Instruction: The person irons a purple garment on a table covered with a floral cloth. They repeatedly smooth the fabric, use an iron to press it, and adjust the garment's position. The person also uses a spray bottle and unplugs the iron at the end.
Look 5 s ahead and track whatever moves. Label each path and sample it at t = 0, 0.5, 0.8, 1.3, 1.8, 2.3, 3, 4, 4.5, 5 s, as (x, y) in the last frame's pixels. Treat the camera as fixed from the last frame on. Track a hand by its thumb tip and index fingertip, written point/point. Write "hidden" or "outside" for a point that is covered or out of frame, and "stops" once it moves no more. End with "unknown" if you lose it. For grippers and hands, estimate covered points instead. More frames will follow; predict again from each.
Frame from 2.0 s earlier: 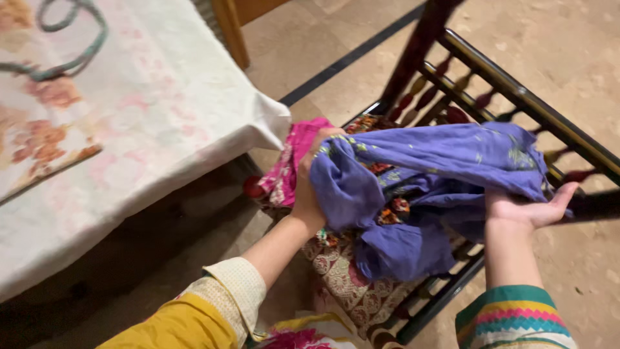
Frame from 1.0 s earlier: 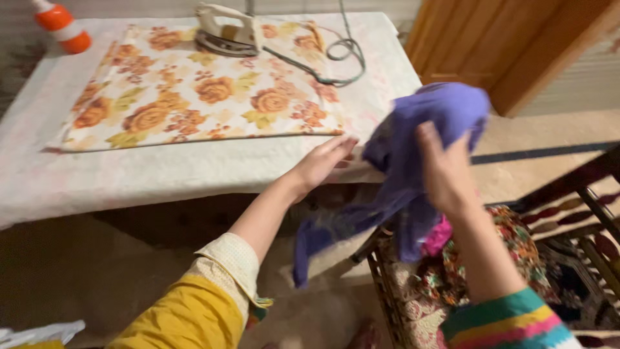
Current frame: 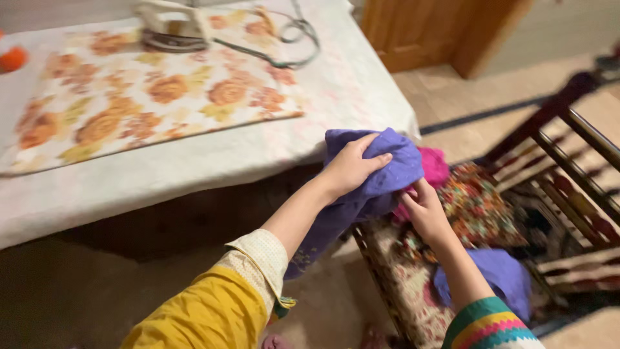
purple embroidered shirt: (368, 184) (563, 214) (559, 215) (465, 290) (465, 290) (465, 290) (465, 290) hidden hidden hidden
plain purple trousers: (494, 276) (494, 276) (494, 276) (541, 287) (600, 242) (453, 219) (256, 251) (169, 199) (157, 204) (123, 154)
left hand: (390, 156)/(394, 139) (500, 219)/(486, 168) (503, 265)/(502, 236) (489, 263)/(487, 254) (531, 248)/(511, 207) (415, 191)/(411, 164) (239, 204)/(234, 189) (52, 177)/(55, 159) (88, 170)/(62, 126) (113, 173)/(123, 168)
right hand: (399, 192)/(398, 167) (483, 303)/(481, 288) (484, 311)/(483, 296) (542, 285)/(544, 292) (607, 214)/(601, 220) (450, 173)/(439, 158) (236, 190)/(251, 185) (148, 136)/(164, 145) (129, 127)/(130, 131) (98, 69)/(90, 58)

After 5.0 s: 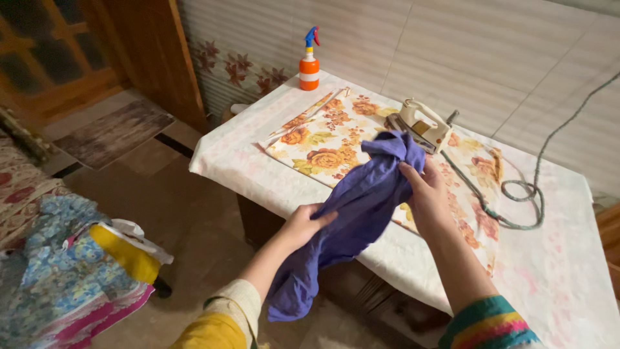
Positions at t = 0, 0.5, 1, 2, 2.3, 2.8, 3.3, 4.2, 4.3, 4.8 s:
plain purple trousers: (354, 213) (332, 214) (298, 207) (278, 186) (285, 178) (289, 167) (289, 154) (326, 77) (332, 78) (327, 129)
left hand: (333, 216)/(336, 214) (326, 173)/(325, 165) (322, 154)/(320, 147) (287, 141)/(299, 139) (277, 143)/(282, 138) (254, 137)/(260, 132) (253, 131)/(245, 112) (301, 46)/(307, 34) (310, 54)/(315, 39) (322, 101)/(331, 95)
right hand: (402, 166)/(400, 154) (388, 170)/(410, 163) (331, 166)/(329, 156) (349, 171)/(342, 160) (364, 173)/(360, 160) (380, 166)/(377, 158) (379, 177)/(380, 173) (461, 125)/(460, 126) (458, 128)/(457, 127) (426, 181)/(430, 182)

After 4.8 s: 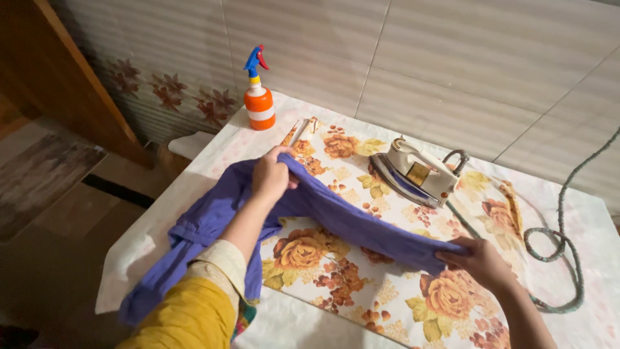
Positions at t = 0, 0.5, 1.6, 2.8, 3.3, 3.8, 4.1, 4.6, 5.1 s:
plain purple trousers: (295, 199) (295, 70) (325, 197) (330, 190) (326, 185) stops
cream corded clothes iron: (417, 174) (417, 174) (417, 174) (409, 163) (410, 176) (422, 177) (443, 227) (438, 234) (417, 201)
left hand: (282, 166)/(293, 153) (315, 89)/(331, 75) (298, 217)/(304, 203) (350, 217)/(355, 205) (345, 222)/(351, 218) (347, 224)/(354, 222) (348, 225)/(354, 223) (350, 228)/(355, 223) (341, 233)/(344, 220)
right hand: (443, 255)/(446, 251) (458, 208)/(458, 200) (434, 299)/(430, 281) (435, 174)/(440, 156) (413, 164)/(418, 159) (429, 174)/(436, 158) (449, 215)/(448, 203) (442, 225)/(444, 210) (419, 192)/(420, 187)

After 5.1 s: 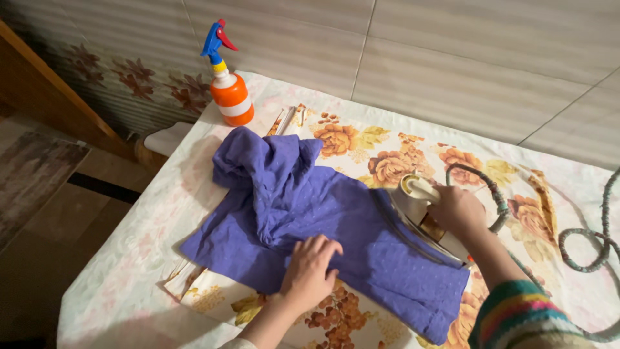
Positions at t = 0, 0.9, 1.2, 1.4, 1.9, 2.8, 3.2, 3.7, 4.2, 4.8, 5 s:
cream corded clothes iron: (431, 218) (421, 263) (413, 306) (408, 304) (384, 224) (361, 268) (407, 299) (478, 262) (458, 274) (387, 246) (377, 207)
left hand: (335, 272)/(338, 256) outside/(402, 333) (339, 278)/(331, 276) (319, 252)/(299, 249) (294, 252)/(290, 240) (290, 249)/(282, 245) (332, 265)/(322, 254) (359, 286)/(354, 264) (349, 273)/(347, 258) (316, 255)/(314, 248) (314, 254)/(313, 249)
right hand: (432, 207)/(434, 199) (428, 253)/(424, 236) (432, 297)/(425, 279) (426, 295)/(419, 281) (392, 216)/(388, 203) (373, 260)/(367, 250) (423, 285)/(415, 272) (490, 252)/(493, 244) (472, 260)/(472, 258) (394, 238)/(387, 223) (386, 195)/(382, 185)

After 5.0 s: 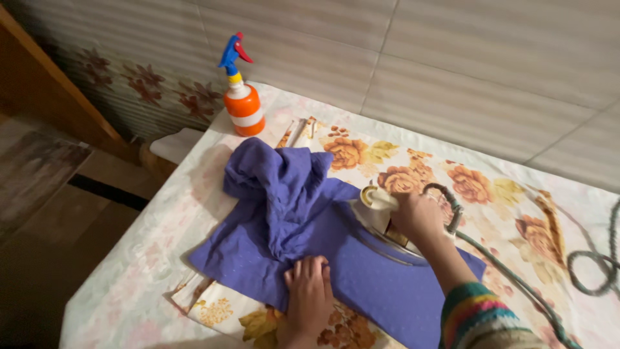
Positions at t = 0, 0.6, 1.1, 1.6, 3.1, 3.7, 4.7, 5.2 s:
plain purple trousers: (320, 231) (320, 231) (320, 231) (320, 231) (320, 231) (320, 231) (336, 241) (352, 245)
cream corded clothes iron: (389, 223) (376, 248) (392, 306) (448, 317) (441, 200) (454, 196) stops
left hand: (327, 269)/(325, 263) (319, 270)/(302, 257) (311, 270)/(291, 260) (328, 279)/(310, 265) (348, 276)/(336, 261) (357, 285)/(345, 273) (415, 319)/(411, 317) (364, 305)/(386, 297)
right hand: (398, 212)/(393, 201) (385, 237)/(379, 229) (407, 300)/(400, 288) (465, 311)/(461, 295) (455, 186)/(454, 175) (418, 257)/(439, 237) (492, 308)/(487, 287) (486, 327)/(496, 302)

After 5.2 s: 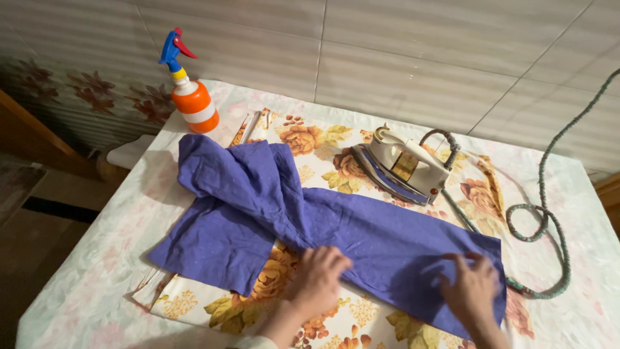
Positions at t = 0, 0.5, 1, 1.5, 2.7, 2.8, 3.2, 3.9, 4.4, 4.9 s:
plain purple trousers: (315, 223) (317, 227) (314, 236) (313, 239) (311, 231) (312, 231) (314, 236) (308, 230) (308, 238) (288, 232)
cream corded clothes iron: (404, 165) (404, 165) (404, 165) (404, 165) (403, 179) (393, 192) (383, 212) (383, 234) (340, 187) (334, 233)
left hand: (329, 275)/(348, 265) (280, 240)/(291, 226) (269, 275)/(272, 268) (291, 245)/(287, 249) (298, 221)/(296, 219) (299, 221)/(297, 219) (310, 202)/(315, 194) (296, 180)/(299, 176) (277, 187)/(288, 186) (262, 214)/(268, 215)
right hand: (442, 281)/(449, 257) (388, 304)/(387, 288) (400, 313)/(400, 302) (401, 210)/(400, 206) (421, 177)/(418, 162) (416, 190)/(410, 173) (398, 207)/(388, 190) (393, 230)/(387, 214) (339, 176)/(340, 161) (335, 220)/(335, 217)

